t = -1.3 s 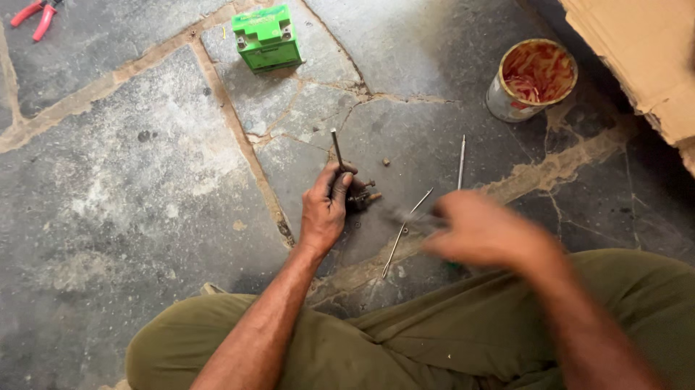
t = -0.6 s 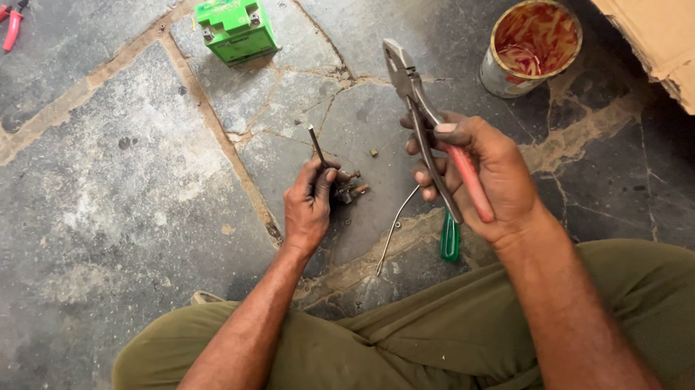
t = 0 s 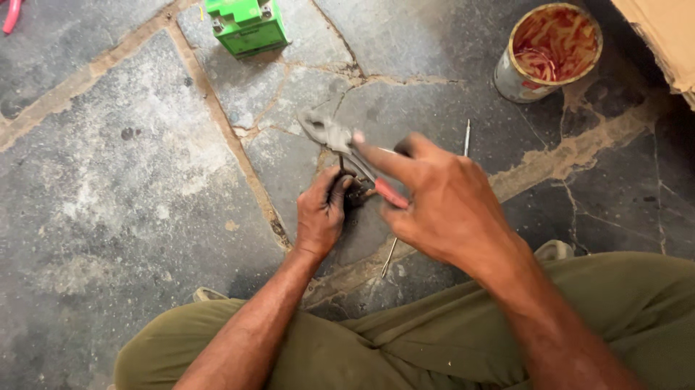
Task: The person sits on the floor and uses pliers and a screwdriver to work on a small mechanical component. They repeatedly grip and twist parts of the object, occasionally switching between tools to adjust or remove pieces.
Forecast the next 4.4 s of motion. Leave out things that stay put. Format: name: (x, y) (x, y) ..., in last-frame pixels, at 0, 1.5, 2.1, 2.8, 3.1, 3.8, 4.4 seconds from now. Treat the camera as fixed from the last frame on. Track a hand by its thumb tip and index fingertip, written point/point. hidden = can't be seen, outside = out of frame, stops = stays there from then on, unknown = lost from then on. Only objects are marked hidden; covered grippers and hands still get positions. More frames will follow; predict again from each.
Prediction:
steel pliers with one red grip: (362, 163) (425, 88) (409, 88) (412, 238) (422, 209) (409, 198) (401, 206)
thin straight metal rod: (341, 164) (319, 142) (273, 207) (333, 235) (299, 231) (334, 220) (367, 234)
black cylindrical starter motor: (355, 192) (351, 194) (345, 230) (390, 265) (362, 270) (376, 257) (378, 257)
left hand: (347, 176)/(344, 166) (343, 170)/(328, 168) (313, 213)/(300, 220) (368, 255)/(354, 253) (332, 248)/(326, 248) (357, 239)/(349, 233) (365, 262)/(362, 242)
right hand: (389, 195)/(369, 131) (422, 142)/(437, 71) (432, 156)/(437, 97) (398, 275)/(417, 247) (412, 249)/(422, 231) (398, 223)/(404, 209) (386, 233)/(391, 216)

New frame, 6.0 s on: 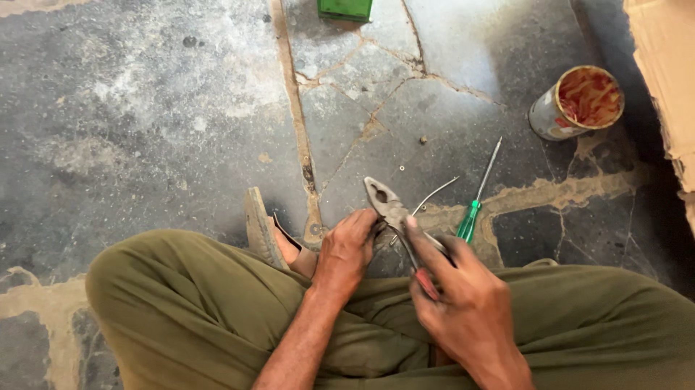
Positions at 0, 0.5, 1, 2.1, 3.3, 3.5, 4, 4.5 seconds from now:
steel pliers with one red grip: (405, 236) (455, 223) (440, 222) (475, 246) (415, 250) (476, 298) (450, 236) (428, 237)
thin straight metal rod: (374, 205) (370, 203) (369, 204) (373, 224) (383, 220) (384, 219) (369, 210) (379, 216)
right hand: (418, 273)/(413, 216) (447, 267)/(470, 215) (441, 260)/(458, 208) (461, 273)/(492, 229) (430, 283)/(425, 234) (442, 289)/(468, 245) (454, 269)/(468, 220) (434, 274)/(440, 222)

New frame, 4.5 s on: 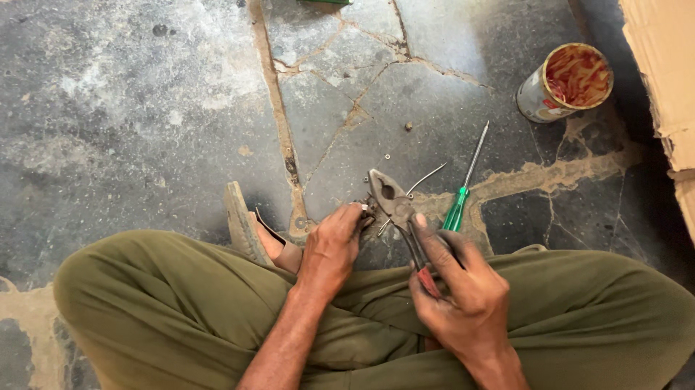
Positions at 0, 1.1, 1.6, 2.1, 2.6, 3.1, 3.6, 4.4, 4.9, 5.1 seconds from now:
steel pliers with one red grip: (410, 233) (407, 245) (440, 232) (439, 235) (573, 250) (487, 213) (485, 209) (460, 209) (413, 230) (550, 229)
thin straight metal rod: (364, 209) hidden (354, 202) (376, 203) (381, 203) (343, 179) (335, 176) (377, 209) (374, 217) (379, 210)
left hand: (356, 225)/(360, 213) (349, 226)/(360, 211) (362, 219)/(363, 209) (356, 227)/(368, 208) (350, 231)/(369, 209) (357, 203)/(355, 198) (328, 185)/(343, 188) (380, 220)/(383, 211) (376, 223)/(378, 214) (373, 223)/(386, 210)
right hand: (418, 270)/(422, 218) (420, 276)/(429, 230) (436, 267)/(460, 219) (437, 267)/(458, 219) (482, 277)/(573, 231) (455, 249)/(514, 197) (458, 249)/(508, 195) (445, 251)/(481, 195) (427, 276)/(430, 221) (461, 286)/(499, 238)

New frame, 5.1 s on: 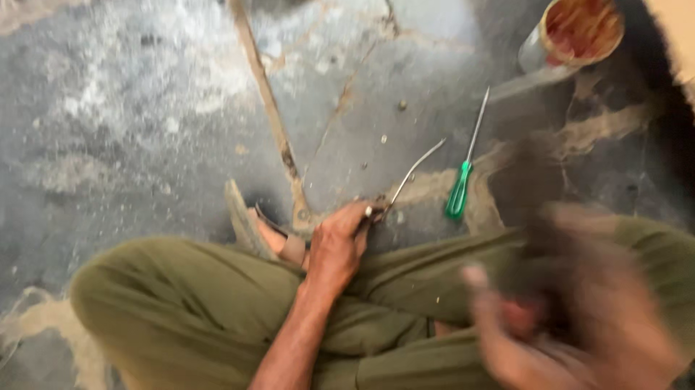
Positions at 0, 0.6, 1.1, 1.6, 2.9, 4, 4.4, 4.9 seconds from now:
steel pliers with one red grip: (538, 222) (456, 209) (439, 210) (434, 216) (417, 236) (477, 206) (459, 211) (399, 167)
thin straight metal rod: (368, 213) (342, 214) (358, 221) (360, 216) (362, 205) (266, 169) (254, 150) (247, 160)
black cylindrical starter motor: (365, 228) (365, 228) (365, 228) (365, 228) (365, 228) (307, 213) (297, 219) (297, 219)
left hand: (364, 227)/(375, 213) (360, 221)/(363, 212) (371, 234)/(373, 222) (372, 231)/(372, 222) (365, 230)/(363, 220) (319, 202)/(280, 198) (284, 170)/(274, 187) (272, 174)/(272, 172)
right hand: (449, 288)/(482, 236) (441, 247)/(475, 186) (432, 251)/(459, 190) (429, 256)/(455, 194) (424, 273)/(437, 219) (451, 252)/(492, 193) (435, 260)/(471, 199) (366, 209)/(391, 168)

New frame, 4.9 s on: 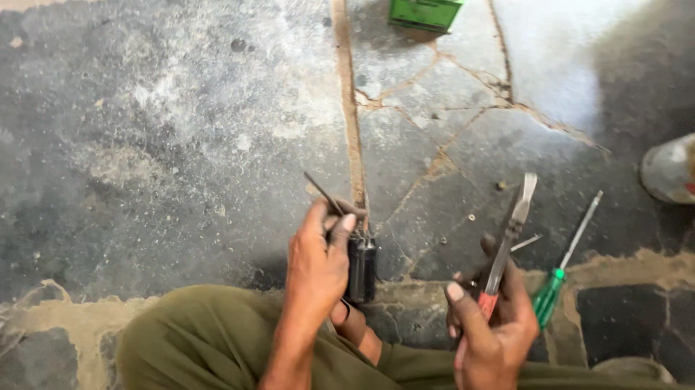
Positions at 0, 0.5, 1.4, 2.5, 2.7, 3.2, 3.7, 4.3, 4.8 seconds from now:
steel pliers with one red grip: (504, 251) (480, 260) (456, 266) (461, 282) (473, 276) (478, 285) (526, 346) (470, 277) (464, 285)
thin straight metal rod: (324, 194) (350, 214) (364, 251) (360, 252) (350, 245) (381, 256) (373, 256) (336, 228) (365, 252)
left hand: (351, 218)/(348, 212) (357, 227)/(359, 218) (353, 261)/(369, 235) (339, 265)/(362, 241) (351, 254)/(360, 239) (352, 261)/(377, 234) (347, 269)/(369, 242) (349, 232)/(354, 218) (355, 259)/(371, 234)
right hand: (455, 290)/(488, 245) (439, 292)/(474, 254) (422, 298)/(466, 253) (442, 327)/(488, 270) (449, 310)/(500, 257) (449, 307)/(500, 266) (431, 341)/(451, 290) (436, 309)/(486, 264) (432, 315)/(477, 270)

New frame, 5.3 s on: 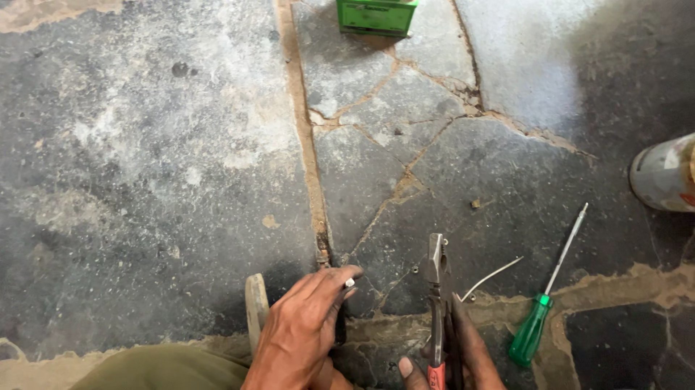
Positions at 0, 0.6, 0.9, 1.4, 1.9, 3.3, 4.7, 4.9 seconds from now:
steel pliers with one red grip: (441, 314) (439, 312) (438, 314) (365, 336) (443, 323) (485, 326) (430, 340) (430, 340)
thin straight metal rod: (347, 285) (350, 282) (351, 281) (350, 283) (348, 285) (332, 260) (338, 247) (350, 255)
black cylindrical starter motor: (339, 320) (339, 320) (339, 320) (339, 320) (339, 320) (339, 306) (371, 325) (385, 328)
left hand: (337, 295)/(351, 267) (341, 293)/(352, 269) (341, 295)/(352, 269) (325, 314)/(351, 284) (334, 296)/(354, 271) (332, 275)/(344, 254) (373, 329)/(363, 265) (381, 337)/(383, 272)
right hand: (408, 350)/(458, 295) (406, 351)/(454, 295) (404, 350)/(454, 294) (377, 378)/(395, 324) (413, 355)/(461, 303) (437, 355)/(497, 306) (354, 362)/(387, 299) (353, 357)/(389, 312)

